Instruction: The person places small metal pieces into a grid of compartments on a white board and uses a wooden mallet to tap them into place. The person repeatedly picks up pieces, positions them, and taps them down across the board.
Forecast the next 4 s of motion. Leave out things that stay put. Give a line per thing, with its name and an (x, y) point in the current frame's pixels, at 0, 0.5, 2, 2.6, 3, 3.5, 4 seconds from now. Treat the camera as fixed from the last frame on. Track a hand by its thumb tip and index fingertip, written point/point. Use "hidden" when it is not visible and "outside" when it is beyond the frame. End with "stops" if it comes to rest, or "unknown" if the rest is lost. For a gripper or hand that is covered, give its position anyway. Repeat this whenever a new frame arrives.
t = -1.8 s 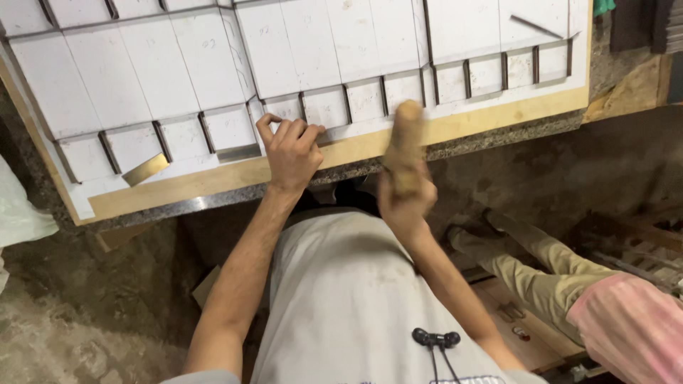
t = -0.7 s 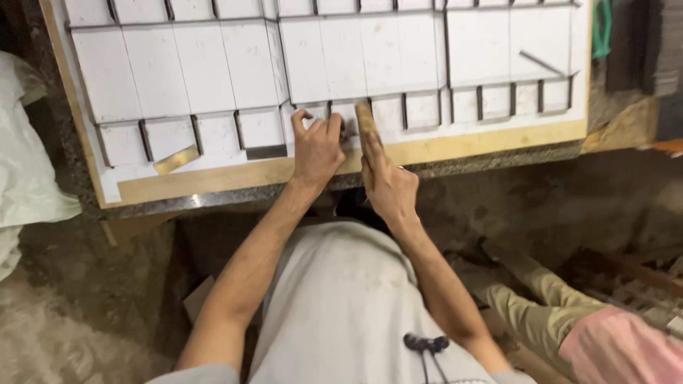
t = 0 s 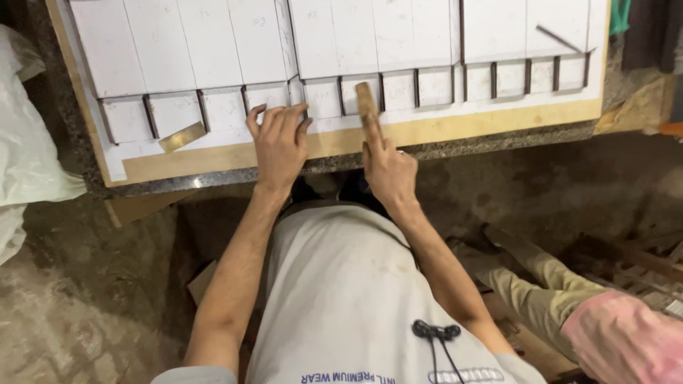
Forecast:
wooden block mallet: (370, 117) (405, 131) (413, 118) (423, 149) (361, 206) (352, 145) (427, 173)
small bunch of steel strips: (303, 115) hidden hidden (341, 138) (285, 161) (284, 166) (371, 126)
left hand: (305, 122)/(302, 108) (318, 126)/(317, 116) (341, 118)/(340, 104) (342, 132)/(340, 125) (290, 163)/(284, 154) (287, 159)/(283, 152) (372, 128)/(365, 119)
right hand: (374, 153)/(385, 121) (395, 165)/(417, 137) (415, 151)/(433, 122) (429, 171)/(438, 143) (382, 212)/(383, 207) (377, 174)/(369, 148) (434, 192)/(436, 167)

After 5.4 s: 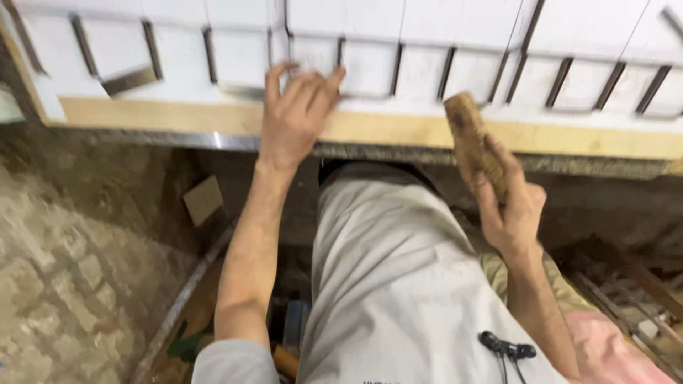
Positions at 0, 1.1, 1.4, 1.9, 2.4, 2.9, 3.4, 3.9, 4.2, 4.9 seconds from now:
wooden block mallet: (475, 146) (463, 14) (455, 2) (456, 23) outside outside outside outside outside outside
left hand: (340, 95)/(340, 70) outside outside outside outside outside outside outside outside outside
right hand: (483, 171)/(497, 136) (459, 44)/(488, 5) (451, 38)/outside (450, 47)/(478, 9) (463, 25)/outside outside outside outside outside outside

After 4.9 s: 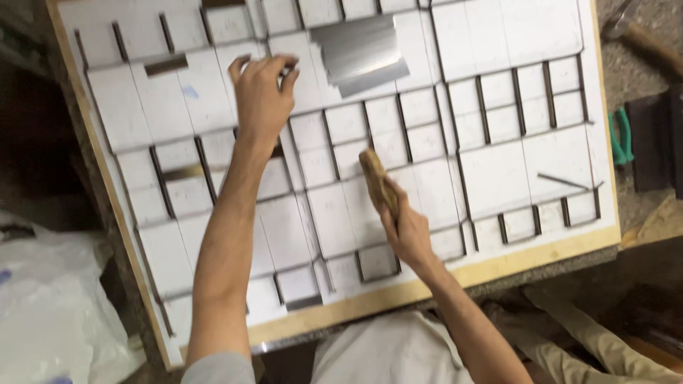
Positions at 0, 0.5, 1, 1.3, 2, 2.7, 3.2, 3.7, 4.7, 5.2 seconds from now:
wooden block mallet: (379, 185) (375, 181) (383, 144) (378, 139) (395, 36) outside outside outside outside outside
small bunch of steel strips: (286, 70) hidden hidden hidden hidden hidden hidden hidden hidden (238, 20)
left hand: (294, 74)/(295, 65) outside outside outside outside outside outside outside (314, 2)/outside (242, 20)/outside
right hand: (385, 208)/(393, 178) (384, 194)/(390, 172) (383, 169)/(394, 140) (381, 159)/(390, 130) (396, 61)/(413, 26) outside outside outside outside outside

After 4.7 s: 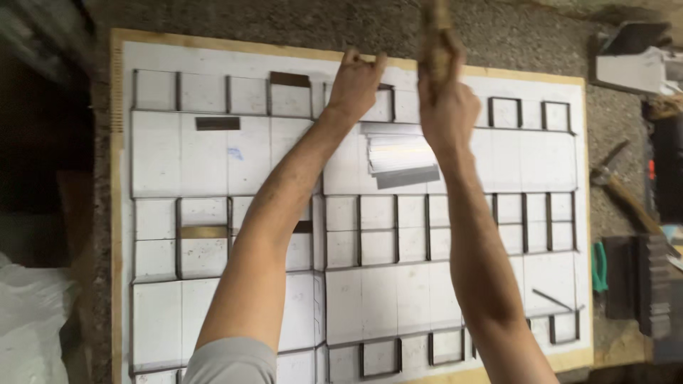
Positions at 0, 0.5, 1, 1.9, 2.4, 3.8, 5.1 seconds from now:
wooden block mallet: (435, 43) (404, 70) (390, 55) (406, 56) (413, 50) (409, 77) (480, 61)
thin steel strip: (382, 87) (368, 79) stops
small bunch of steel strips: hidden (296, 90) (302, 74) hidden hidden hidden hidden
left hand: (363, 87)/(379, 59) (300, 90)/(293, 67) (297, 92)/(292, 74) (297, 92)/(292, 73) (297, 88)/(292, 70) (292, 84)/(291, 67) (286, 87)/(287, 71)
right hand: (429, 74)/(452, 44) (399, 84)/(414, 53) (391, 86)/(406, 49) (380, 89)/(398, 54) (397, 73)/(414, 54) (416, 95)/(431, 83) (488, 72)/(510, 43)

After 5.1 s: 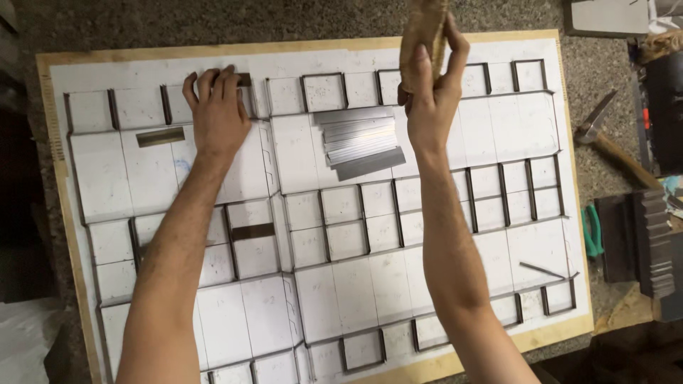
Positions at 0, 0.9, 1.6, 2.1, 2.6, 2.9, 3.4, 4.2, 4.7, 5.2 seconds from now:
wooden block mallet: (425, 43) (357, 95) (368, 198) (368, 198) (368, 198) (373, 185) (406, 190) (460, 48) (437, 33) (352, 79)
hammer with wooden handle: (616, 155) (616, 155) (634, 156) (624, 140) (607, 166) (369, 141) (282, 36) (283, 23) (265, 11) (216, 17)
left hand: (235, 94)/(234, 77) (233, 97)/(230, 75) (292, 95)/(290, 73) (335, 76)/(346, 65) (449, 187)/(442, 157) (349, 142)/(309, 116) (300, 37)/(296, 18) (298, 35)/(303, 11) (294, 26)/(290, 6) (248, 13)/outside
right hand: (425, 55)/(447, 21) (362, 110)/(373, 84) (588, 161)/(604, 155) (598, 147)/(616, 147) (519, 177)/(532, 161) (383, 223)/(407, 181) (410, 201)/(418, 184) (450, 46)/(429, 55) (420, 59)/(432, 34) (375, 76)/(380, 57)

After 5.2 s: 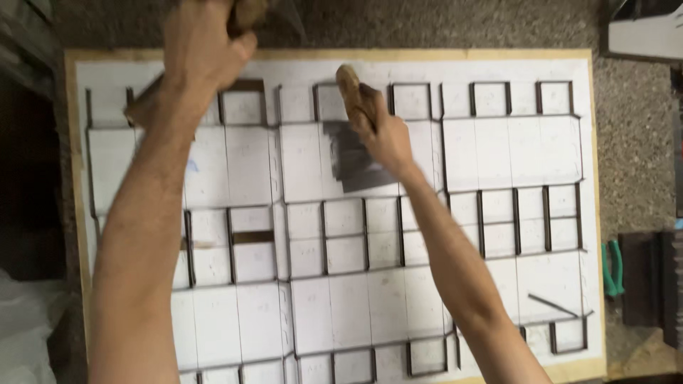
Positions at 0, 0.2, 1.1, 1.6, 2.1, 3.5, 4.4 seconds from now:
wooden block mallet: (356, 98) (371, 67) (489, 254) (505, 331) (505, 331) (402, 110) (475, 258)
hammer with wooden handle: (208, 48) (210, 45) (255, 147) (447, 359) (523, 234) (526, 223) (526, 223)
small bunch of steel strips: hidden hidden hidden hidden (406, 378) (232, 371) outside
left hand: (247, 39)/(234, 11) (251, 42)/(240, 10) (283, 161)/(271, 142) (461, 354)/(457, 340) outside/(415, 365) outside/(238, 370) outside
right hand: (376, 98)/(383, 79) (363, 97)/(372, 71) (504, 263)/(495, 245) outside/(488, 351) (520, 255)/(520, 234) (397, 113)/(411, 89) (464, 223)/(466, 196)

